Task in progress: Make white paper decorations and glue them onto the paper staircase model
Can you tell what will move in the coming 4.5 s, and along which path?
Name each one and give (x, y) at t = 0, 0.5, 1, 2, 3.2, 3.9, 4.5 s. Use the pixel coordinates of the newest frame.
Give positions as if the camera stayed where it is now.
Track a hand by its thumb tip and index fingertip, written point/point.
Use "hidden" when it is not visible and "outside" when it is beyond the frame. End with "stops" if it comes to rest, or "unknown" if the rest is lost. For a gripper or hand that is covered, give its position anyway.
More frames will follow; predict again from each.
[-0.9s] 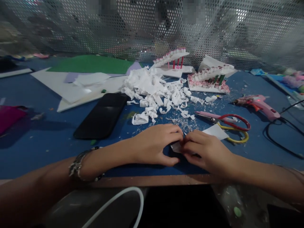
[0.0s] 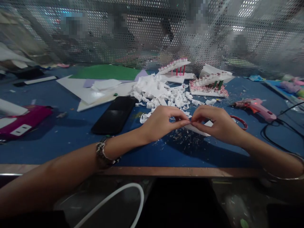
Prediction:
white paper strip: (199, 129) (205, 104) (185, 119) (184, 118) stops
left hand: (191, 122)/(188, 123) (204, 95)/(193, 94) (192, 146)/(190, 145) (188, 141)/(188, 141) (188, 141)/(187, 141) (189, 144)/(190, 143) (193, 143)/(187, 141)
right hand: (192, 125)/(192, 124) (207, 92)/(200, 92) (197, 145)/(195, 147) (195, 143)/(195, 145) (194, 142)/(193, 143) (196, 145)/(194, 145) (196, 139)/(196, 139)

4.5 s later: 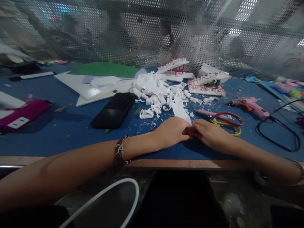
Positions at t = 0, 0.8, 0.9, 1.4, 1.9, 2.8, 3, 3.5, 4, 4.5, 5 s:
white paper strip: (181, 113) (201, 118) (200, 118) (202, 120) (204, 120) (205, 123) (205, 123) (206, 122) (203, 120) (202, 121) (202, 123)
left hand: (191, 138)/(185, 136) (193, 105)/(192, 107) (191, 106)/(193, 106) (195, 109)/(195, 110) (195, 107)/(194, 108) (194, 109)/(193, 111) (195, 110)/(194, 111) (196, 109)/(194, 109) (195, 107)/(194, 105) (195, 108)/(193, 104) (197, 108)/(193, 106)
right hand: (194, 134)/(194, 135) (197, 108)/(192, 106) (197, 110)/(192, 107) (196, 110)/(195, 109) (197, 108)/(195, 108) (197, 111)/(194, 110) (196, 109)/(194, 109) (196, 108)/(195, 107) (198, 106)/(198, 106) (197, 107)/(198, 106) (196, 109)/(197, 107)

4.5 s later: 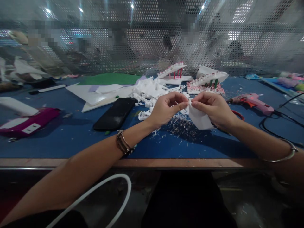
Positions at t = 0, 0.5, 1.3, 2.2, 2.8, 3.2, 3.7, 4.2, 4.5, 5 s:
left hand: (190, 104)/(188, 102) (191, 104)/(187, 103) (192, 106)/(192, 101) (189, 103)/(189, 103) (190, 105)/(190, 102) (191, 107)/(191, 105) (192, 108)/(191, 105) (192, 108)/(192, 96) (192, 107)/(188, 106) (193, 109)/(193, 107)
right hand: (192, 104)/(193, 104) (190, 105)/(192, 104) (192, 104)/(195, 104) (194, 103)/(190, 104) (193, 106)/(188, 104) (192, 107)/(189, 108) (192, 106)/(194, 105) (193, 105)/(195, 105) (192, 106)/(192, 106) (190, 110)/(196, 107)

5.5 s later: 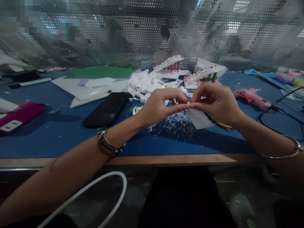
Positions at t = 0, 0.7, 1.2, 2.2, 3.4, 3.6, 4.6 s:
white paper strip: (199, 118) (199, 120) (197, 112) (197, 108) (197, 109) (197, 109) (200, 112)
left hand: (191, 107)/(188, 106) (190, 104)/(185, 104) (190, 102)/(185, 103) (190, 103)/(192, 102) (191, 101)/(186, 93) (190, 99)/(187, 96) (192, 103)/(190, 103)
right hand: (188, 109)/(194, 104) (189, 104)/(190, 97) (192, 103)/(185, 103) (190, 100)/(192, 99) (192, 98)/(193, 99) (192, 98)/(195, 99) (192, 104)/(193, 93)

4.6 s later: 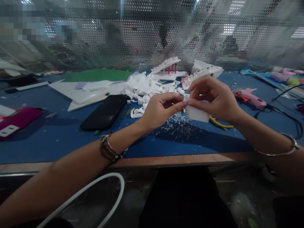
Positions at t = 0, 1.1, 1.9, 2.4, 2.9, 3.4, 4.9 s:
white paper strip: (196, 113) (196, 114) (193, 110) (192, 111) (194, 111) (194, 113) (192, 106)
left hand: (188, 104)/(186, 104) (188, 111)/(186, 117) (183, 103)/(191, 102) (185, 102)/(185, 98) (185, 102)/(188, 102) (188, 104)/(188, 104) (184, 104)/(190, 102)
right hand: (188, 105)/(189, 94) (188, 107)/(189, 110) (188, 100)/(189, 101) (186, 101)/(187, 100) (186, 100)/(190, 100) (186, 105)/(192, 102) (188, 103)/(185, 99)

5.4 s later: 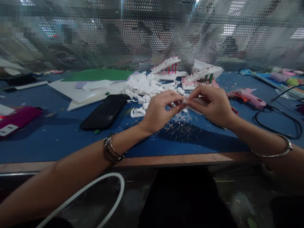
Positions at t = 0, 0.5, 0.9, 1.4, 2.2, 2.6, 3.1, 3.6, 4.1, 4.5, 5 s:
white paper strip: (193, 108) (190, 109) (192, 106) (192, 107) (195, 100) (192, 101) (193, 104) (192, 100) (191, 102) (187, 102) (186, 101)
left hand: (187, 105)/(189, 102) (182, 102)/(190, 103) (188, 104)/(187, 96) (182, 105)/(187, 87) (184, 104)/(185, 77) (183, 102)/(180, 71) (187, 103)/(186, 99) (186, 101)/(183, 97) (187, 102)/(183, 100) (186, 99)/(182, 100) (187, 101)/(183, 101)
right hand: (186, 102)/(188, 103) (186, 104)/(191, 101) (187, 101)/(188, 101) (187, 101)/(185, 100) (187, 99)/(183, 92) (193, 100)/(183, 95) (186, 99)/(184, 97) (189, 101)/(184, 93) (192, 101)/(182, 100) (191, 102)/(183, 100) (190, 101)/(186, 102)

